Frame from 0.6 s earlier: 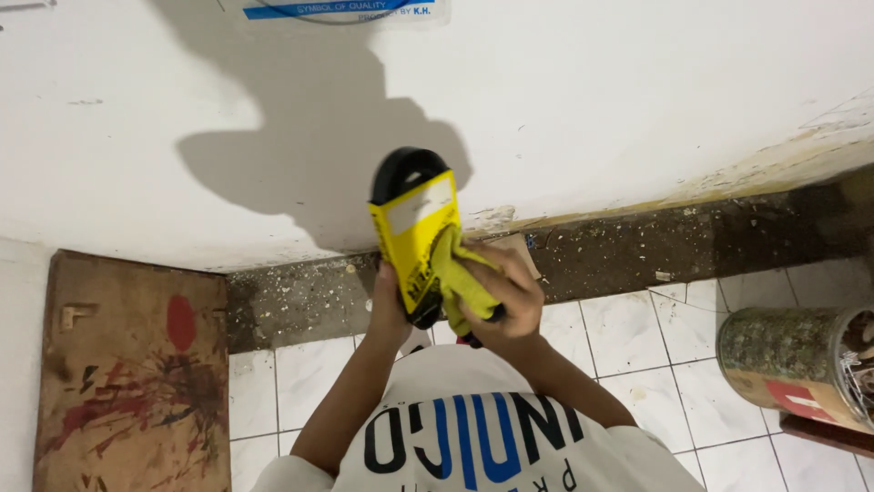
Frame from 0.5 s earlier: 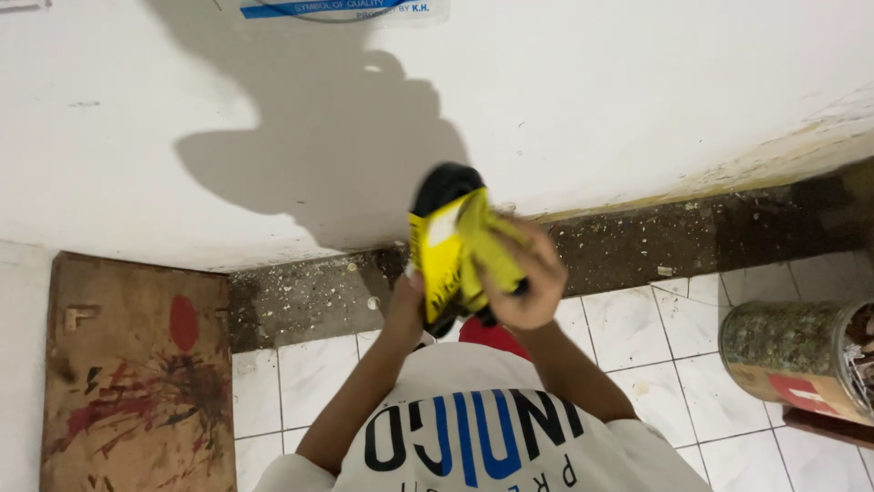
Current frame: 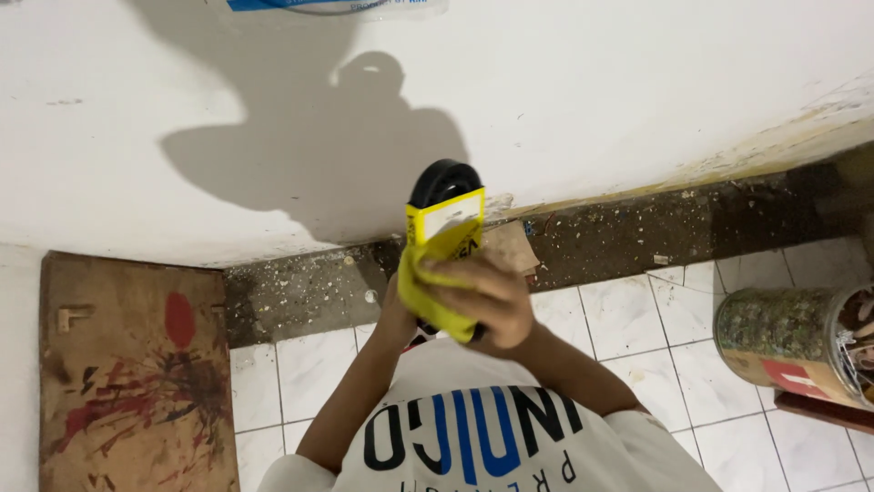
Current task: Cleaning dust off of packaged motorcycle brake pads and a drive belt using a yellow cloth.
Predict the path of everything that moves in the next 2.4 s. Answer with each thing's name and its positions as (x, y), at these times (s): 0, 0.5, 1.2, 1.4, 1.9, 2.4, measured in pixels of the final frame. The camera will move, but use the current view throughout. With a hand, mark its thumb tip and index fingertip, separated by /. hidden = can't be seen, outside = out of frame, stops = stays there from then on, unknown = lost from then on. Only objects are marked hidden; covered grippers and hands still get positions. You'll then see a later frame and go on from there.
black drive belt in yellow sleeve: (445, 235) (430, 246) (412, 225) (408, 221) (393, 208) (376, 193)
yellow cloth: (437, 284) (494, 255) (452, 300) (473, 265) (440, 299) (429, 316)
left hand: (420, 278)/(446, 273) (385, 275)/(423, 266) (360, 248)/(406, 234) (358, 245)/(407, 232) (348, 240)/(397, 230) (341, 237)/(377, 227)
right hand: (438, 314)/(433, 290) (483, 250)/(493, 227) (449, 301)/(446, 285) (460, 277)/(463, 259) (438, 300)/(432, 290) (429, 329)/(422, 301)

